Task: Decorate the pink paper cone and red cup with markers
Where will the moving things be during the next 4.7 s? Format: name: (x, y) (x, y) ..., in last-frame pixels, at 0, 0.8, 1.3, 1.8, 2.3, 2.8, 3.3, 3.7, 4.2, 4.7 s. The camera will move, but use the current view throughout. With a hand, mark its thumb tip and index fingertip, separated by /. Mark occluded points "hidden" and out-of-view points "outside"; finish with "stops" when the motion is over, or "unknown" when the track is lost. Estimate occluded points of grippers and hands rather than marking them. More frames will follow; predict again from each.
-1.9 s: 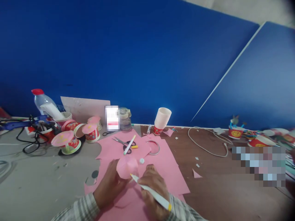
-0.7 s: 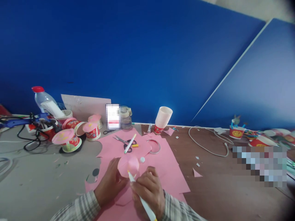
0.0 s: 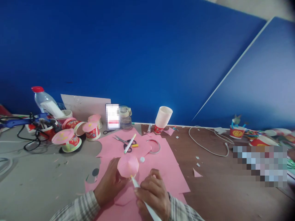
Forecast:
white marker with yellow tip: (146, 203) (142, 200) (144, 202) (145, 197) (146, 193) (144, 203) (144, 199) (145, 201) (146, 198) (143, 203)
right hand: (137, 197)/(135, 193) (134, 192)/(130, 188) (137, 194)/(133, 191) unknown

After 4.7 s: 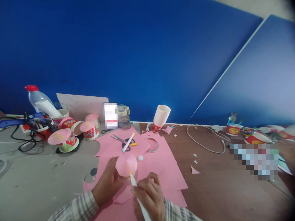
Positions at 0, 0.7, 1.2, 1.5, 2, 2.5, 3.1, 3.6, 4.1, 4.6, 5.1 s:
white marker with yellow tip: (141, 201) (148, 182) (145, 187) (143, 195) (144, 191) (143, 194) (150, 198) (145, 192) (147, 197) (143, 190) (141, 190)
left hand: (125, 175)/(126, 160) (128, 175)/(127, 155) (129, 180)/(126, 157) (129, 175)/(123, 154) (129, 178)/(127, 156) (129, 177)/(127, 158) (129, 177)/(129, 160) stops
right hand: (134, 198)/(133, 190) (142, 188)/(143, 166) (138, 198)/(138, 172) (136, 208)/(135, 180) (136, 199)/(137, 175) (135, 202)/(135, 178) (144, 214)/(138, 185) (137, 194)/(134, 179) (138, 196)/(135, 187) (136, 192)/(133, 178) (134, 194)/(131, 179)

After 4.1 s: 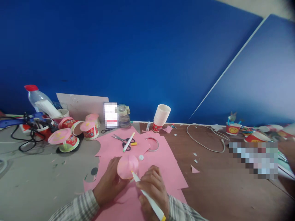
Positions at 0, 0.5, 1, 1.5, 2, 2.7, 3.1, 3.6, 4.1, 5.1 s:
white marker with yellow tip: (148, 196) (144, 189) (143, 190) (144, 191) (145, 193) (145, 186) (146, 189) (147, 191) (144, 202) (143, 201)
right hand: (140, 195)/(136, 186) (137, 192)/(134, 178) (135, 193)/(132, 179) (137, 194)/(133, 180) (138, 195)/(134, 183) (138, 188)/(136, 176) (139, 192)/(135, 179) (140, 192)/(137, 180) (136, 206)/(133, 191) (137, 193)/(133, 192)

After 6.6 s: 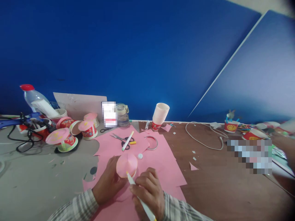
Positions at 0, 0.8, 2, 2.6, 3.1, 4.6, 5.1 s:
red paper cup with pink cone top: (127, 166) (127, 166) (127, 166) (127, 167) (128, 169) (130, 174) (129, 172)
white marker with yellow tip: (142, 199) (147, 193) (146, 193) (150, 184) (150, 176) (145, 183) (149, 183)
left hand: (128, 175)/(129, 160) (129, 175)/(128, 160) (130, 175)/(128, 160) (129, 176)/(126, 156) (126, 179)/(127, 157) (133, 188)/(132, 161) (130, 181)/(130, 159)
right hand: (134, 193)/(131, 190) (138, 190)/(135, 182) (139, 187)/(136, 181) (143, 190)/(143, 173) (142, 178)/(145, 163) (136, 190)/(140, 172) (140, 185)/(143, 170)

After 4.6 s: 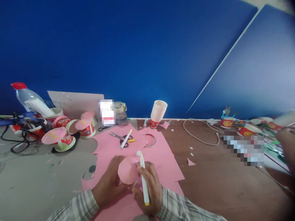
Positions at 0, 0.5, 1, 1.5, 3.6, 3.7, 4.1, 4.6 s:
white marker with yellow tip: (144, 180) (148, 180) (144, 181) (142, 190) (145, 198) (145, 198) (143, 195) (143, 195)
left hand: (132, 185)/(130, 159) (129, 178)/(129, 157) (129, 179)/(128, 157) (131, 183)/(128, 159) (129, 177)/(128, 159) stops
right hand: (135, 187)/(138, 169) (139, 182)/(142, 167) (137, 184)/(137, 171) (134, 194)/(134, 179) (138, 192)/(134, 188) (136, 193)/(133, 187) (135, 191)/(132, 186) (134, 190)/(132, 185)

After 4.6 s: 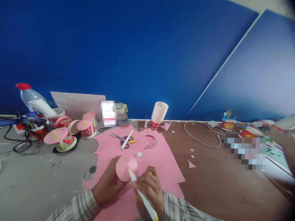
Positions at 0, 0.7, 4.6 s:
white marker with yellow tip: (143, 196) (142, 196) (143, 203)
right hand: (134, 191)/(132, 186) (134, 192)/(131, 188) (135, 199)/(134, 195)

